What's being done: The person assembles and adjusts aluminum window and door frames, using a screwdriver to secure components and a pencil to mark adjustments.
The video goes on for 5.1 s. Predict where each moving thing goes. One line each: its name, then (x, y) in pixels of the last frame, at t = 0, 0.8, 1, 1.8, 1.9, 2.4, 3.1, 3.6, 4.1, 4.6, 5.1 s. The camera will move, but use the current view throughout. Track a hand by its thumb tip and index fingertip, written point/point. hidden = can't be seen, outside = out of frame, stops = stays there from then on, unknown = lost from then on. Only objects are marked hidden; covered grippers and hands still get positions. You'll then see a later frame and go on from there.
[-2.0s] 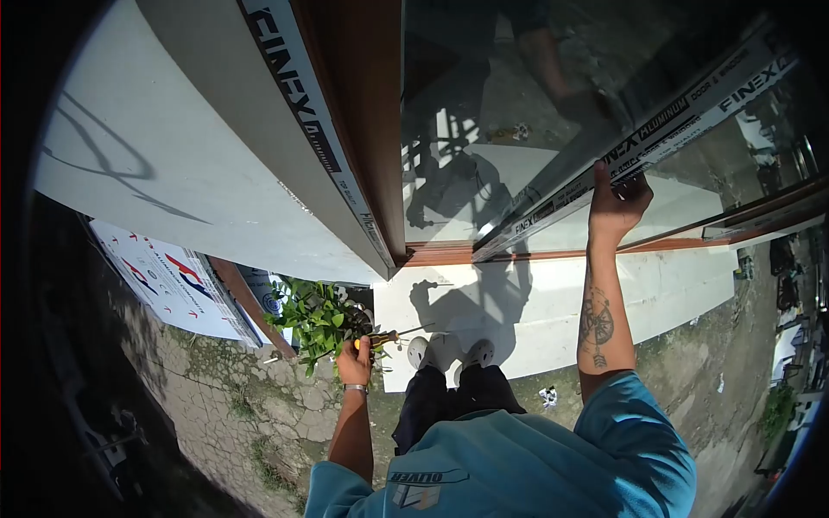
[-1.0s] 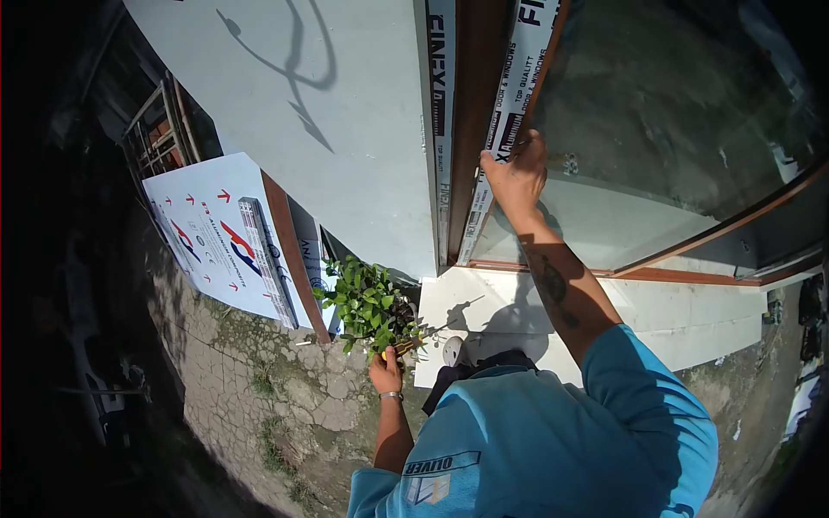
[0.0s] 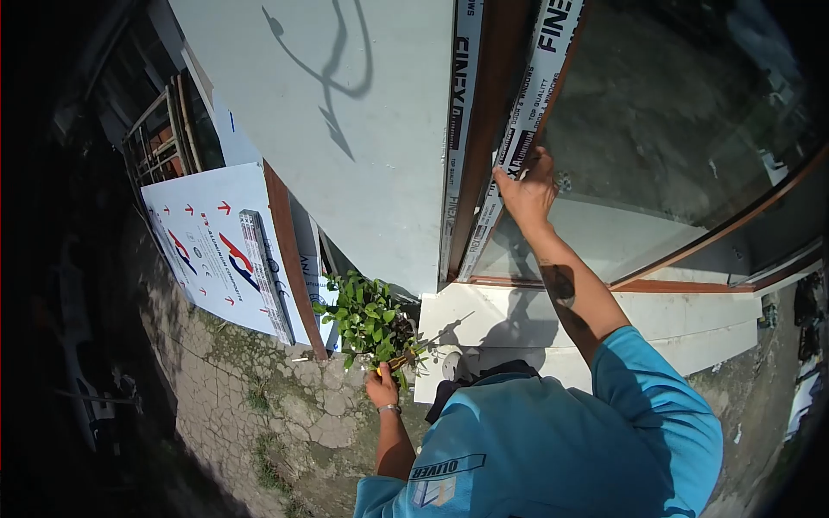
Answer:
yellow and black screwdriver: (404, 360) hidden hidden (668, 388) (685, 388) (719, 352) (713, 335) (709, 325) (717, 338) (720, 338) (715, 346)
sliding glass door with orange edge strip: (674, 129) (628, 114) stops
left hand: (384, 362)/(385, 378) (450, 257)/(450, 273) (467, 250)/(468, 266) (652, 376)/(642, 391) (672, 378)/(662, 394) (679, 334)/(668, 340) (687, 273)/(679, 265) (669, 315)/(662, 321) (703, 305)/(697, 309) (716, 288)/(709, 292) (698, 298)/(692, 301)
right hand: (501, 172)/(539, 151) (554, 275)/(561, 257) (553, 272)/(557, 255) (666, 384)/(661, 376) (681, 385)/(678, 379) (713, 357)/(713, 354) (733, 281)/(732, 276) (710, 333)/(707, 331) (718, 345)/(715, 345) (719, 346)/(717, 347) (716, 353)/(713, 354)

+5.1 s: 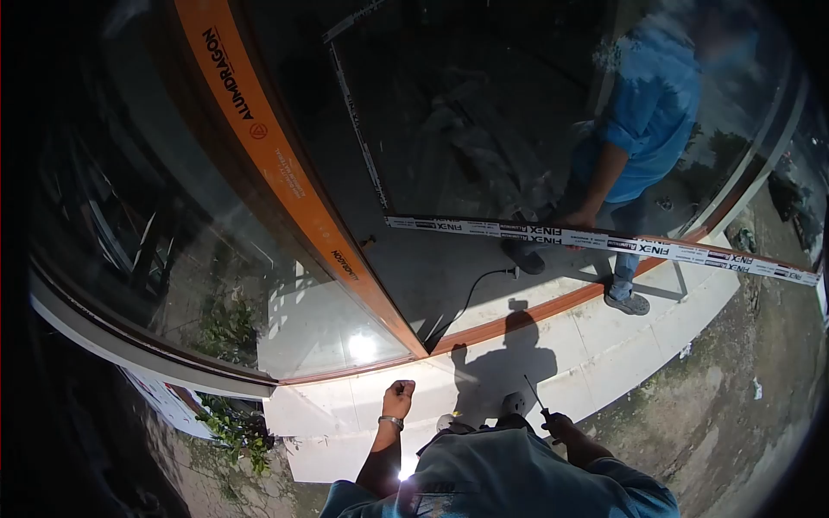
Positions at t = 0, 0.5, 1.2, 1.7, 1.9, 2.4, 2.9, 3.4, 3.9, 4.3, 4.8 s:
yellow and black screwdriver: (544, 412) (523, 398) (497, 379) (460, 340) (454, 342) stops
sliding glass door with orange edge strip: (175, 207) (175, 207) (175, 207) (175, 207) (401, 339) stops
left hand: (411, 382)/(410, 385) (403, 357)/(403, 360) (413, 338)/(388, 331) (423, 335)/(399, 339) stops
right hand: (541, 425)/(545, 421) (527, 422)/(525, 408) (505, 389)/(507, 382) (469, 342)/(465, 336) (463, 343)/(458, 338) stops

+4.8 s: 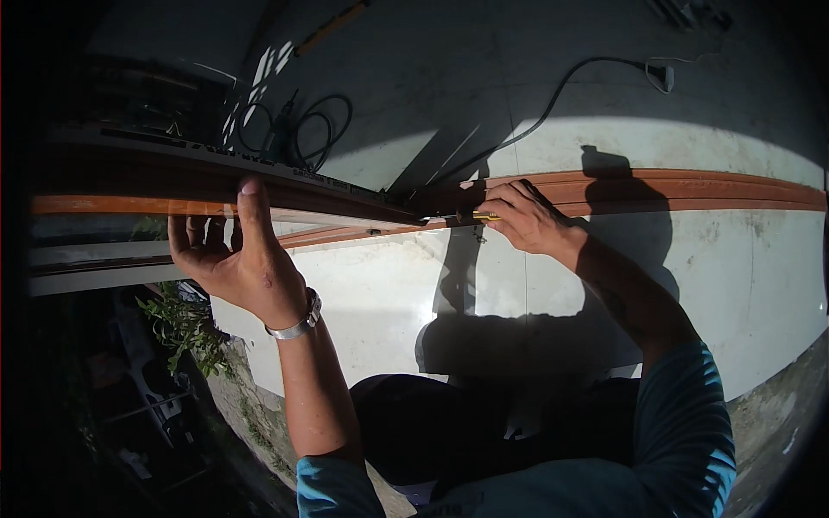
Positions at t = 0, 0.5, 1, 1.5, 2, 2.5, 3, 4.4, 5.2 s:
yellow and black screwdriver: (474, 216) (473, 214) (473, 211) (477, 215) (471, 215) (471, 212) (468, 215) (658, 347) hidden
left hand: (256, 182)/(184, 204) (256, 181)/(184, 203) (255, 184)/(185, 203) (253, 184)/(183, 203) (254, 183)/(183, 204) (253, 183)/(183, 205) (252, 183)/(181, 205) (185, 237)/(178, 219) (202, 482)/(213, 485)
right hand: (496, 214)/(485, 198) (493, 221)/(483, 201) (491, 218)/(485, 201) (491, 218)/(484, 202) (490, 222)/(480, 204) (485, 213)/(480, 197) (487, 219)/(481, 202) (670, 393)/(652, 372) unknown

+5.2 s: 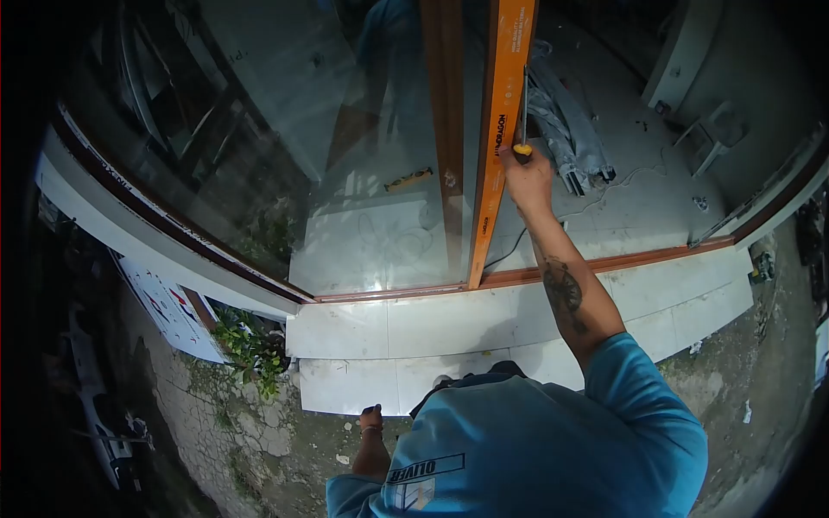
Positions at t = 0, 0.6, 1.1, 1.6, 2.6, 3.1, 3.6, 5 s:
yellow and black screwdriver: (522, 148) (523, 149) (525, 149) (534, 204) (576, 330) (532, 280) (507, 276) (498, 279)
sliding glass door with orange edge strip: (311, 136) (273, 102) (258, 2) (238, 292) (238, 292) (238, 292) (238, 292) (419, 271)
left hand: (379, 403)/(380, 409) (394, 403)/(396, 406) (374, 252)/(376, 254) (400, 375)/(400, 377) (414, 382)/(411, 386) (486, 310)/(479, 313) (460, 286)/(469, 287) (460, 285)/(467, 285)
right hand: (506, 149)/(510, 144) (507, 152)/(508, 148) (512, 158)/(513, 155) (521, 216)/(523, 206) (572, 341)/(577, 332) (540, 285)/(538, 278) (515, 279)/(512, 273) (507, 279)/(504, 275)

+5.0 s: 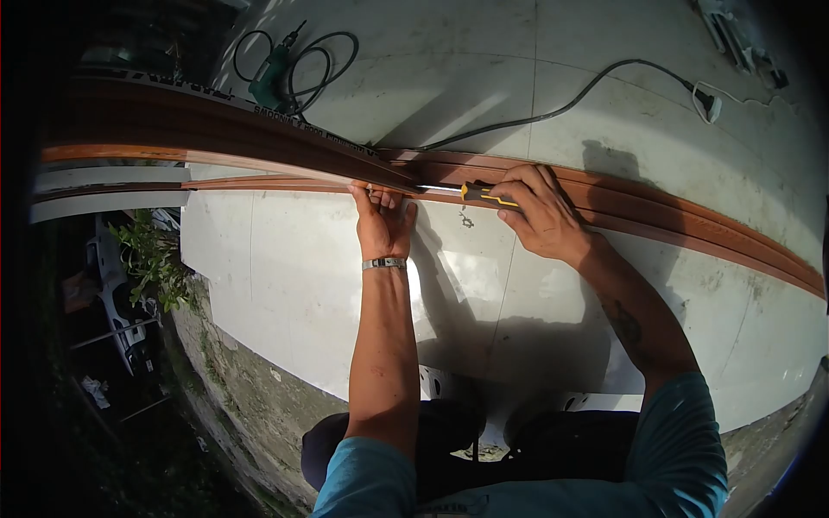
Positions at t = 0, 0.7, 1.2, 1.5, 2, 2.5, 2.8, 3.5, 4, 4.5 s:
yellow and black screwdriver: (471, 192) (474, 189) (472, 191) (472, 191) (472, 191) (480, 194) (666, 441) hidden hidden hidden
sliding glass door with orange edge strip: (168, 163) (171, 167) (166, 159) (162, 156) (157, 152) (131, 155) hidden hidden hidden hidden
left hand: (350, 186)/(380, 185) (349, 185)/(380, 185) (348, 185)/(380, 183) (350, 186)/(380, 183) (349, 182)/(380, 182) (347, 185)/(383, 182) (260, 413)/(270, 417) (84, 397)/(99, 401) (198, 493)/(211, 500) (149, 476)/(160, 486)
right hand: (509, 201)/(501, 182) (503, 197)/(499, 177) (510, 199)/(503, 179) (503, 197)/(500, 173) (509, 192)/(503, 173) (502, 176)/(496, 182) (649, 474)/(644, 443) unknown

